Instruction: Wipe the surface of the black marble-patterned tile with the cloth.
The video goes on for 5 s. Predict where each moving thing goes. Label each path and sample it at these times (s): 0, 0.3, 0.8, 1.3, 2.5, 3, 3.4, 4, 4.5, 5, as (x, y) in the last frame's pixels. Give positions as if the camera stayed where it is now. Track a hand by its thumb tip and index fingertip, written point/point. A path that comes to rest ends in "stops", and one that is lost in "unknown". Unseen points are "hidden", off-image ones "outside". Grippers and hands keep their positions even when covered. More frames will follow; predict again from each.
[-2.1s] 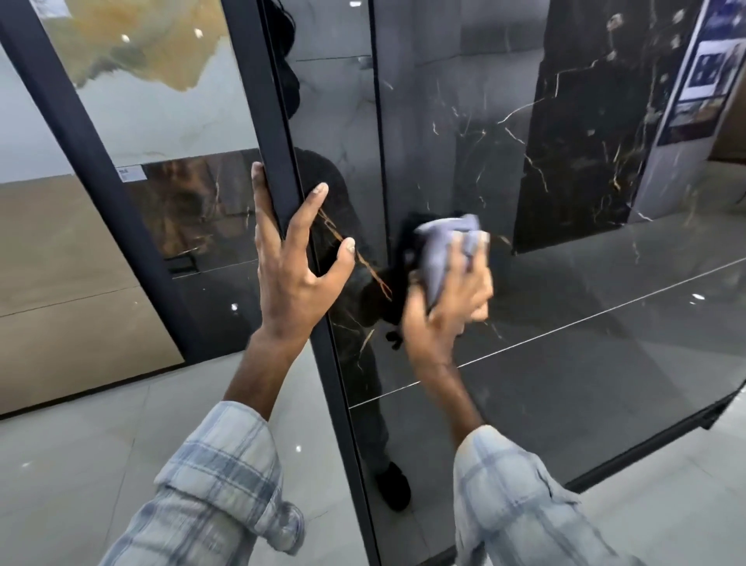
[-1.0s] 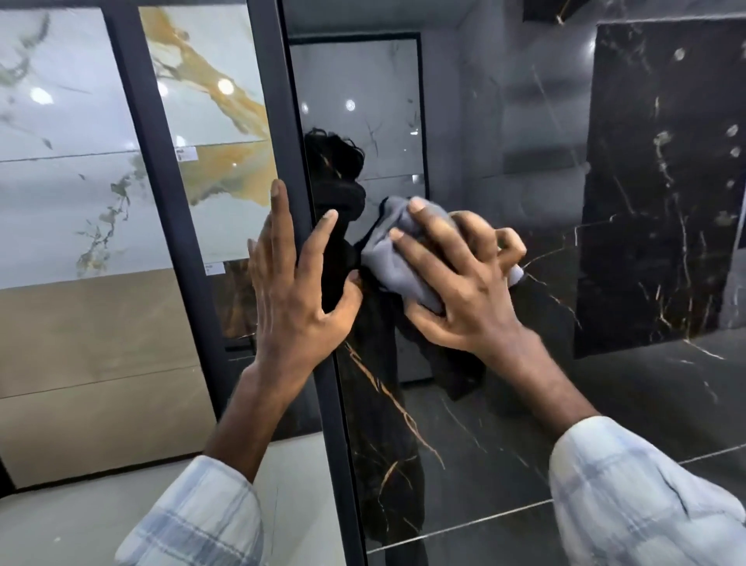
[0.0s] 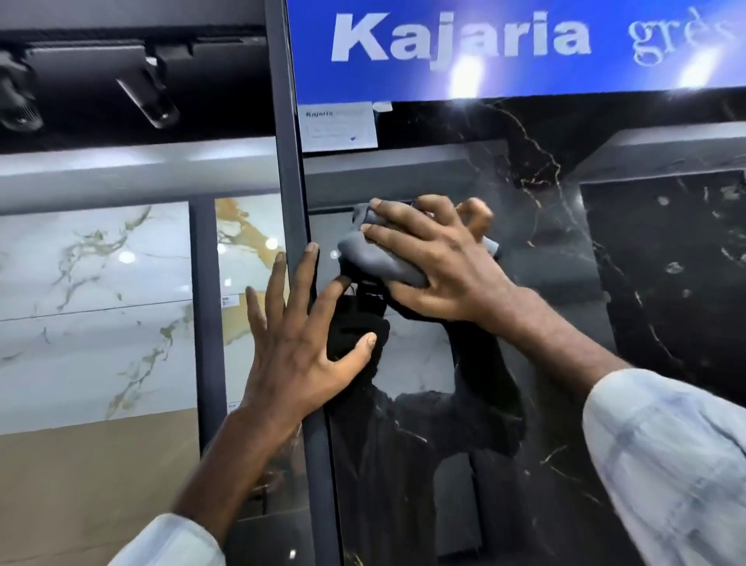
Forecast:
grey cloth: (399, 245) (380, 211) (466, 135) (435, 129) (473, 205) (503, 275) (489, 377) (607, 440) outside outside
left hand: (369, 336)/(343, 273) (373, 321)/(344, 257) (389, 278)/(367, 216) (421, 275)/(404, 217) (422, 327)/(405, 266) (427, 408)/(413, 347) (437, 437)/(417, 370) (440, 521)/(424, 450) outside/(426, 516) outside/(445, 545)
right hand: (399, 259)/(385, 210) (374, 239)/(360, 188) (454, 150)/(459, 105) (426, 154)/(419, 105) (463, 234)/(454, 184) (479, 315)/(478, 268) (496, 396)/(480, 348) (571, 497)/(581, 433) outside/(587, 554) outside

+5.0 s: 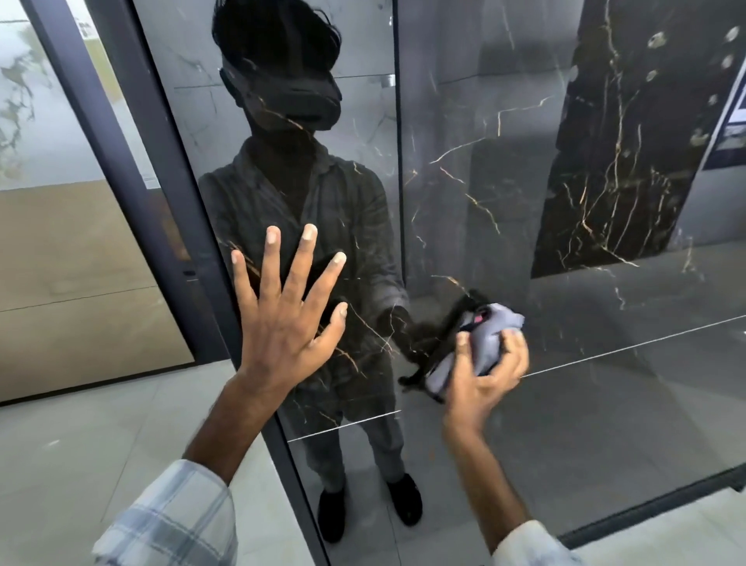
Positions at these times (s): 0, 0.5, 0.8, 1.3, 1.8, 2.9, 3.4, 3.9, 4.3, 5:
grey cloth: (478, 344) (478, 387) (399, 386) (505, 385) (552, 342) (468, 273) (545, 126) (474, 126) outside outside
left hand: (336, 294)/(329, 247) (334, 304)/(330, 259) (377, 305)/(377, 258) (380, 309)/(381, 267) (395, 284)/(375, 236) (405, 239)/(377, 182) (403, 167)/(381, 85) (405, 164)/(385, 86) (384, 54)/outside outside
right hand: (441, 343)/(476, 325) (480, 361)/(503, 368) (387, 417)/(394, 383) (491, 370)/(517, 370) (523, 342)/(557, 324) (471, 295)/(449, 259) (516, 167)/(532, 103) (473, 155)/(456, 96) (502, 8)/outside outside

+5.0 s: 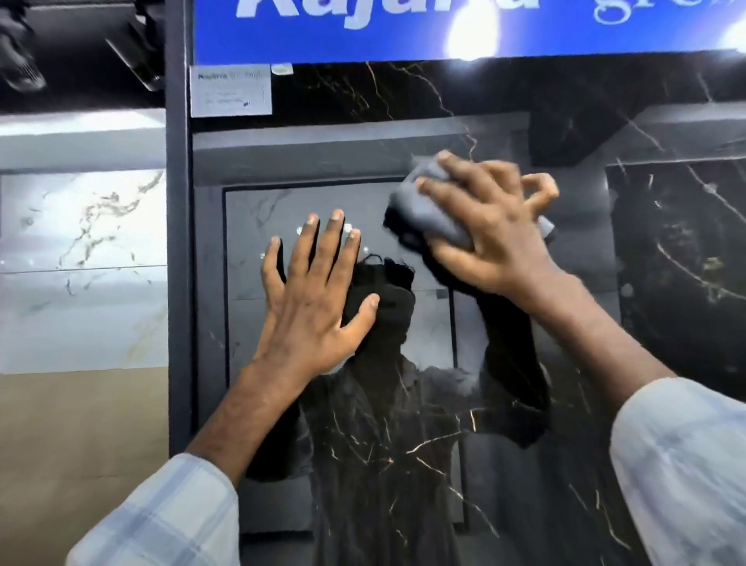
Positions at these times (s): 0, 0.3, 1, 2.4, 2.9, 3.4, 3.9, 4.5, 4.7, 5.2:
grey cloth: (449, 208) (427, 171) (414, 134) (540, 65) (492, 207) (559, 203) (503, 363) (537, 449) (568, 448) (558, 521)
left hand: (368, 294)/(344, 229) (370, 273)/(348, 218) (374, 260)/(354, 198) (418, 242)/(403, 180) (421, 318)/(411, 244) (421, 337)/(411, 267) (418, 409)/(412, 338) (432, 485)/(421, 405) (425, 503)/(421, 429) (432, 531)/(428, 456)
right hand: (444, 222)/(444, 167) (422, 203)/(408, 149) (388, 170)/(395, 94) (497, 92)/(527, 33) (472, 237)/(466, 176) (524, 225)/(545, 173) (496, 390)/(485, 332) (512, 474)/(524, 413) (542, 465)/(558, 409) outside/(524, 506)

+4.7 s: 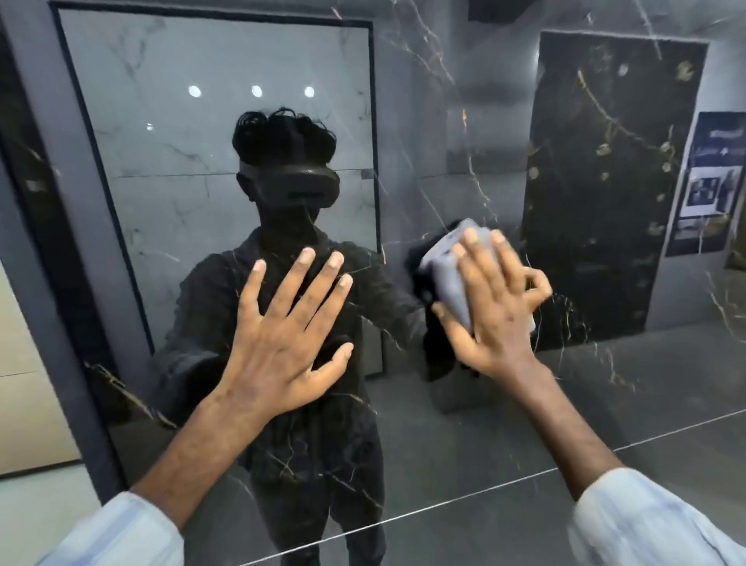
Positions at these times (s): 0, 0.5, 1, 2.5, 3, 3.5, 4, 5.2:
grey cloth: (466, 277) (451, 336) (415, 441) (495, 468) (545, 461) (471, 453) (465, 431) (495, 315)
left hand: (339, 335)/(333, 270) (345, 356)/(339, 293) (340, 388)/(333, 332) (340, 392)/(332, 339) (347, 381)/(336, 334) (418, 361)/(397, 322) (410, 336)/(393, 288) (411, 259)/(398, 203)
right hand: (443, 294)/(462, 243) (415, 378)/(425, 328) (414, 468)/(404, 416) (479, 455)/(524, 450) (546, 442)/(575, 444) (477, 459)/(462, 422) (463, 447)/(440, 413) (479, 336)/(473, 287)

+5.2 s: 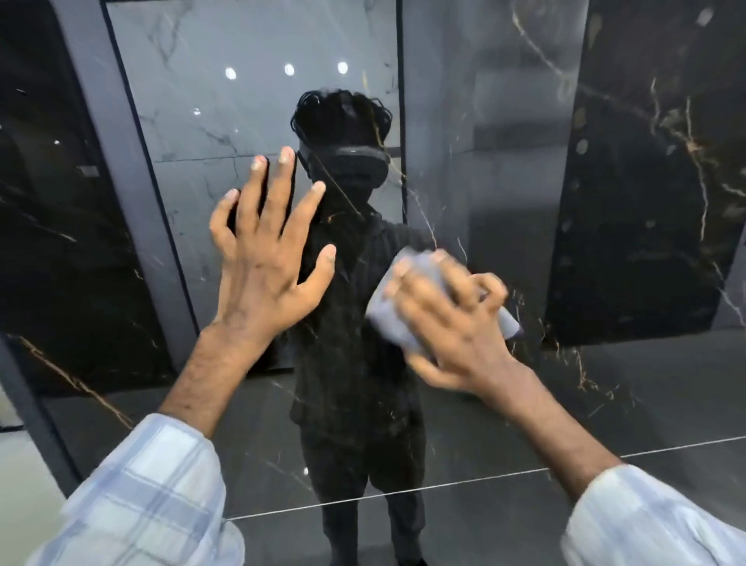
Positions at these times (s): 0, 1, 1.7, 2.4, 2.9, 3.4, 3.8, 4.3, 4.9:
grey cloth: (422, 303) (459, 134) (446, 27) outside outside outside outside outside outside
left hand: (324, 241)/(304, 180) (311, 177)/(289, 105) (316, 96)/outside outside outside outside outside outside (447, 93)/outside
right hand: (409, 325)/(395, 272) (431, 161)/(442, 83) (414, 76)/outside outside outside outside outside outside outside

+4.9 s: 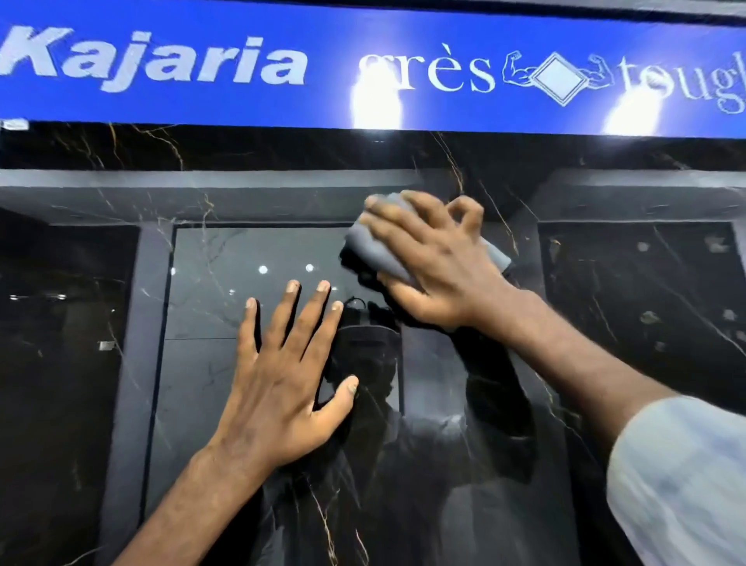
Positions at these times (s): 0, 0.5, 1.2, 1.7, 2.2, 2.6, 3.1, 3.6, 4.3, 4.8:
grey cloth: (402, 243) (445, 317) (446, 449) outside outside outside outside outside outside outside
left hand: (345, 372)/(328, 301) (352, 418)/(337, 344) (361, 515)/(347, 435) outside/(353, 553) outside outside outside outside outside outside
right hand: (400, 270)/(386, 216) (431, 346)/(412, 290) (439, 484)/(419, 415) outside/(428, 546) outside outside outside outside outside outside

